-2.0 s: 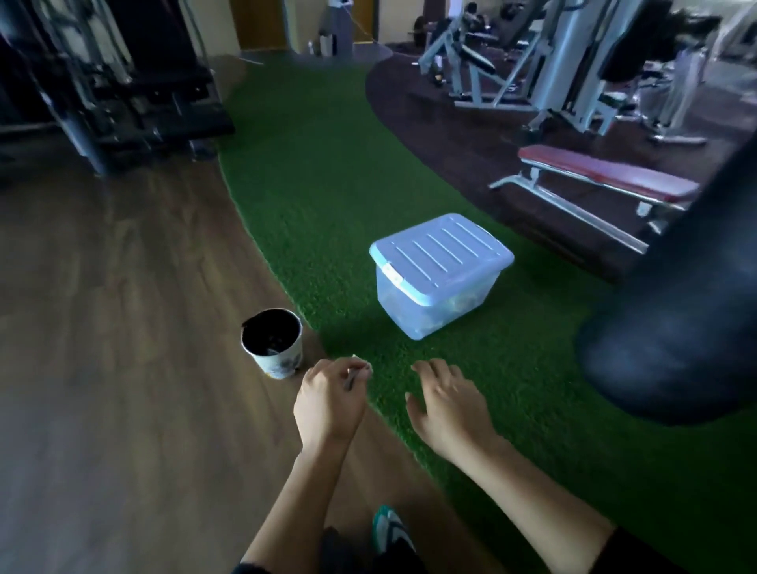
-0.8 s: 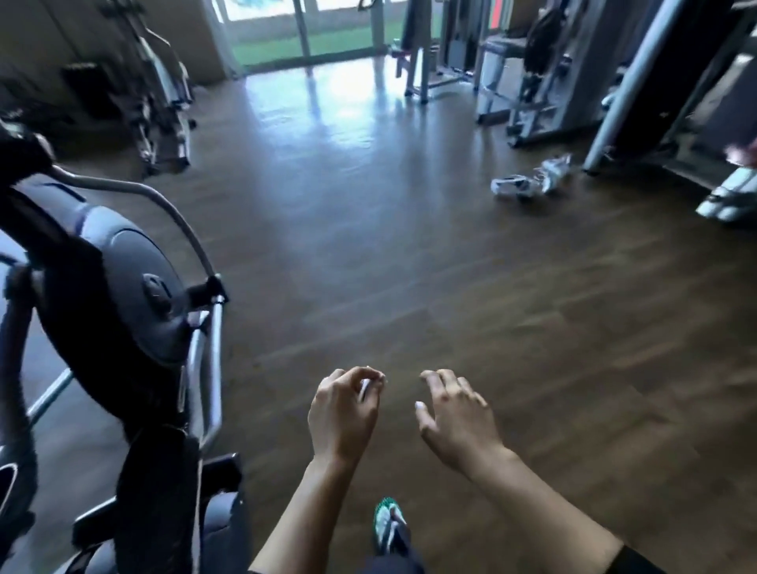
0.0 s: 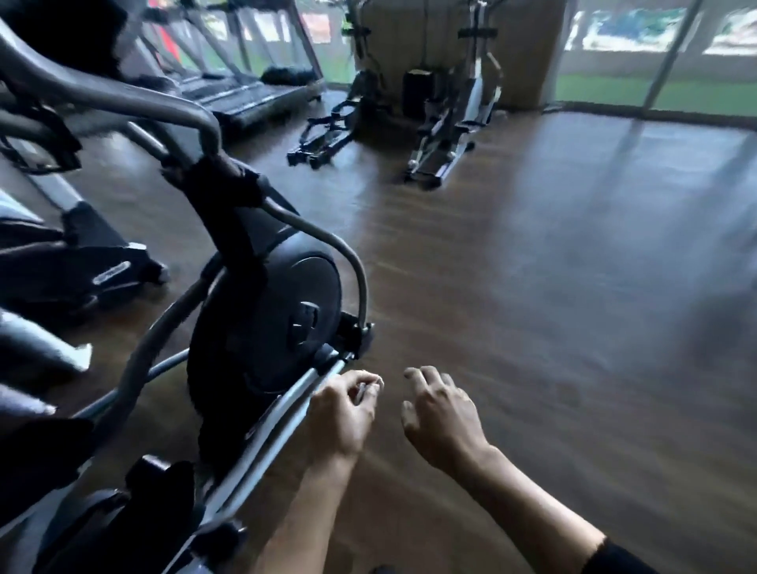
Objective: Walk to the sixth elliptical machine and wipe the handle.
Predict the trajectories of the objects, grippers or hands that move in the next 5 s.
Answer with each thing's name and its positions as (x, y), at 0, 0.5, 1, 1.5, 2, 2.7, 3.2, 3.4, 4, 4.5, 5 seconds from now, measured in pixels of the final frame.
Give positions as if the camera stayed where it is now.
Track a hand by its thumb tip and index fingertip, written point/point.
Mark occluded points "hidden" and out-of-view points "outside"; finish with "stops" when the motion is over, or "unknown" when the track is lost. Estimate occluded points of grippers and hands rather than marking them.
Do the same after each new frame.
small white cleaning wipe: (361, 391) (307, 272) (236, 183) outside outside outside outside outside outside outside outside
left hand: (378, 384)/(380, 381) (319, 270)/(317, 266) (234, 174)/(230, 173) outside outside outside outside outside outside outside outside
right hand: (403, 398)/(403, 369) (338, 270)/(328, 255) (259, 158)/(243, 141) outside outside outside outside outside outside outside outside

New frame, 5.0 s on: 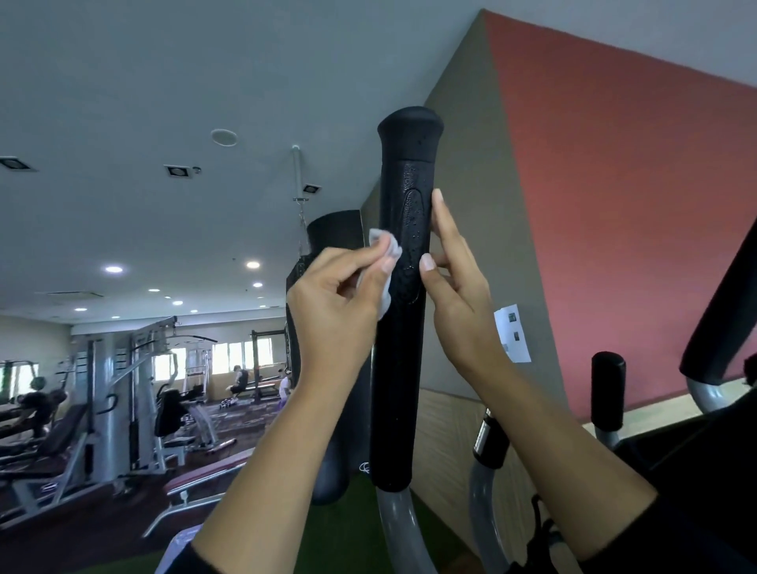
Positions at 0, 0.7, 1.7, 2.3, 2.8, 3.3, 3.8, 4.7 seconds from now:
small white cleaning wipe: (383, 256) (416, 168) (389, 215) (376, 278) (373, 242) (370, 244) (365, 279) (360, 301)
left hand: (391, 254)/(382, 230) (422, 180)/(424, 166) (396, 223)/(390, 196) (381, 273)/(371, 251) (371, 232)/(362, 208) (371, 237)/(359, 211) (370, 269)/(357, 252) (363, 291)/(354, 272)
right hand: (422, 257)/(437, 198) (423, 252)/(439, 191) (422, 256)/(435, 198) (422, 246)/(437, 187) (415, 243)/(430, 180) (402, 256)/(422, 188) (400, 284)/(419, 220) (411, 307)/(422, 246)

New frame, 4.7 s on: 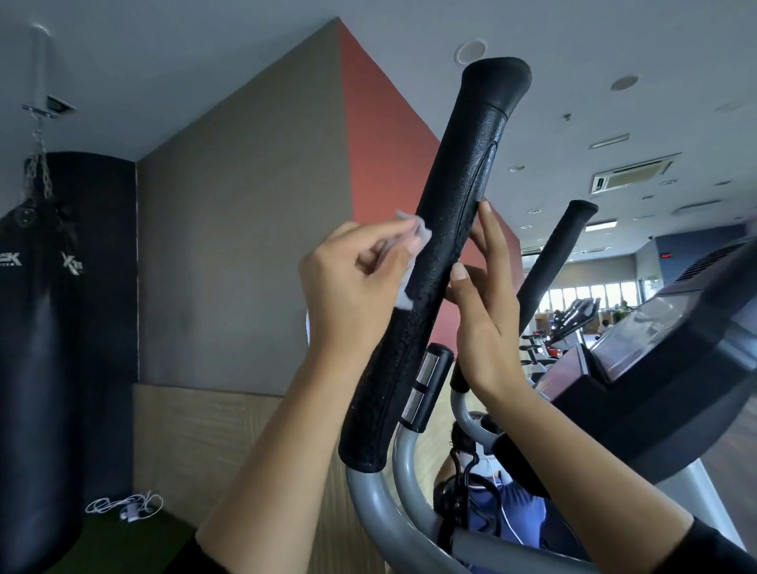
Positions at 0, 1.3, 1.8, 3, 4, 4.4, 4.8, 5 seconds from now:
small white cleaning wipe: (409, 246) (464, 212) (467, 218) (440, 280) (423, 264) (389, 325) (384, 329) (403, 256)
left hand: (416, 236)/(414, 211) (463, 227)/(466, 206) (467, 230)/(475, 207) (444, 282)/(445, 262) (431, 265)/(420, 238) (389, 326)/(385, 295) (390, 324)/(384, 297) (400, 242)/(393, 213)
right hand: (456, 262)/(486, 202) (450, 249)/(472, 194) (452, 251)/(470, 200) (445, 271)/(471, 211) (434, 297)/(464, 238) (431, 305)/(469, 244) (428, 316)/(468, 250) (423, 326)/(462, 257)

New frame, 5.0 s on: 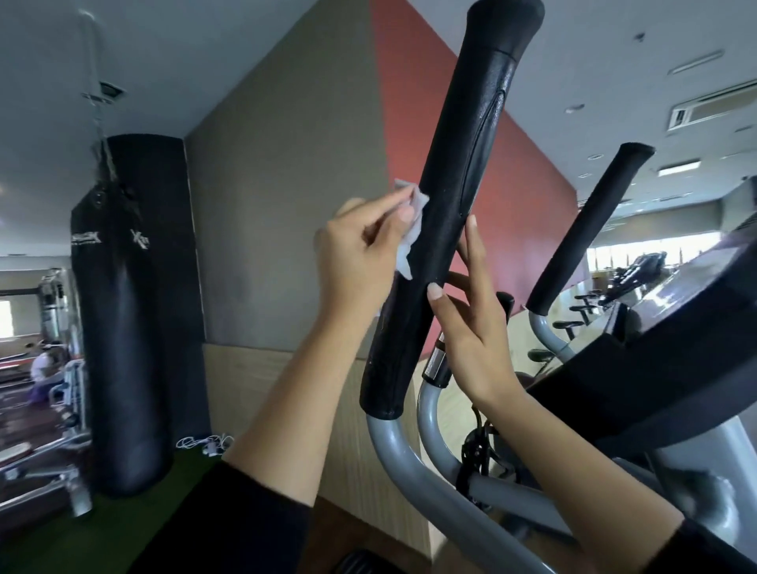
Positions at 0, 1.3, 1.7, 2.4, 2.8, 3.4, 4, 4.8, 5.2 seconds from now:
small white cleaning wipe: (409, 219) (368, 360) (360, 388) (369, 371) (376, 378) (394, 341) (410, 294) (420, 300) (397, 385)
left hand: (404, 205)/(398, 176) (371, 359)/(367, 333) (364, 387)/(363, 364) (379, 391)/(367, 361) (390, 398)/(378, 370) (407, 354)/(395, 328) (417, 311)/(408, 286) (421, 318)/(418, 299) (397, 405)/(401, 388)
right hand: (431, 287)/(469, 217) (408, 349)/(444, 283) (407, 353)/(438, 288) (412, 359)/(434, 302) (420, 354)/(446, 300) (432, 319)/(457, 264) (424, 325)/(442, 271) (421, 336)/(442, 282) (421, 352)/(432, 297)

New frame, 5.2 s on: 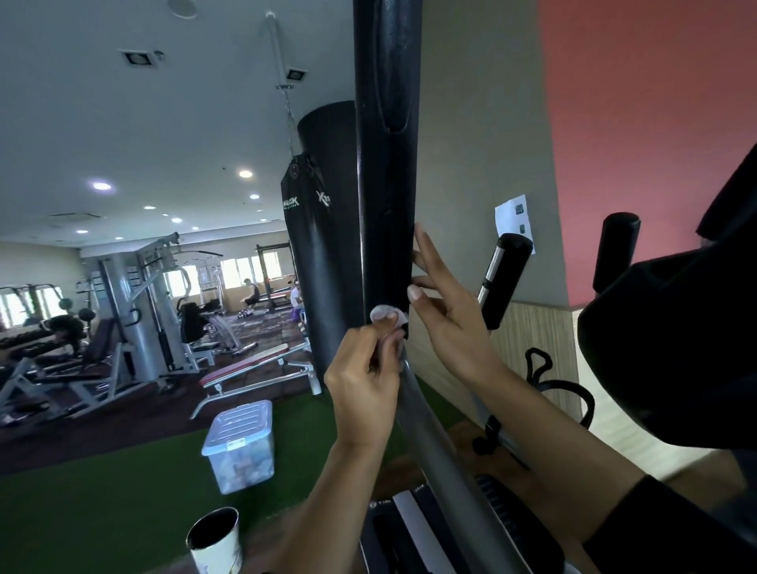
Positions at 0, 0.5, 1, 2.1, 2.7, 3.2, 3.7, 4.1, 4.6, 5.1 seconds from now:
small white cleaning wipe: (388, 317) (365, 313) (361, 287) (356, 220) (367, 282) (366, 316) (354, 425) (352, 459) (400, 388) (452, 310)
left hand: (388, 336)/(389, 320) (375, 321)/(361, 299) (360, 288)/(356, 264) (355, 219)/(357, 195) (364, 290)/(370, 274) (366, 323)/(367, 309) (358, 429)/(358, 417) (357, 463)/(359, 459) (399, 390)/(405, 386) (447, 307)/(458, 298)
right hand: (411, 286)/(419, 227) (407, 277)/(426, 218) (391, 264)/(422, 205) (377, 187)/(388, 108) (380, 281)/(372, 223) (379, 325)/(389, 290) (348, 456)/(366, 441) (353, 484)/(375, 477) (404, 402)/(417, 388) (448, 335)/(471, 316)

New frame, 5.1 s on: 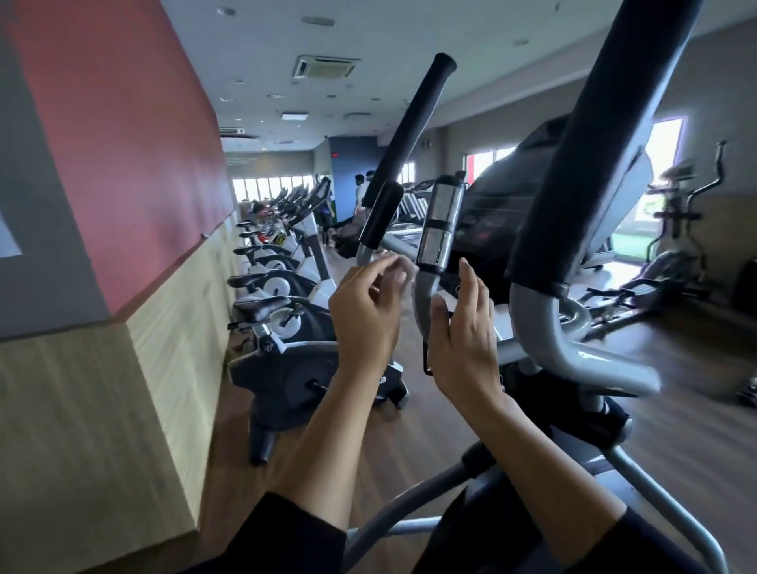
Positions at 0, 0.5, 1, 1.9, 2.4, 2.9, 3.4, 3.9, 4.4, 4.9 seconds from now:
small white cleaning wipe: (399, 271) (418, 234) (424, 224) (436, 198) (447, 186) (446, 197) (432, 228) (434, 235) (436, 236) (437, 222)
left hand: (400, 267)/(394, 255) (423, 229)/(420, 220) (429, 226)/(428, 218) (454, 200)/(439, 183) (465, 196)/(446, 178) (457, 203)/(442, 183) (445, 229)/(427, 216) (450, 246)/(431, 230) (452, 251)/(434, 231) (453, 233)/(433, 218)
right hand: (439, 295)/(464, 260) (434, 269)/(454, 236) (437, 269)/(454, 243) (430, 263)/(453, 238) (431, 264)/(457, 237) (432, 266)/(458, 239) (432, 274)/(455, 247) (427, 279)/(454, 254) stops

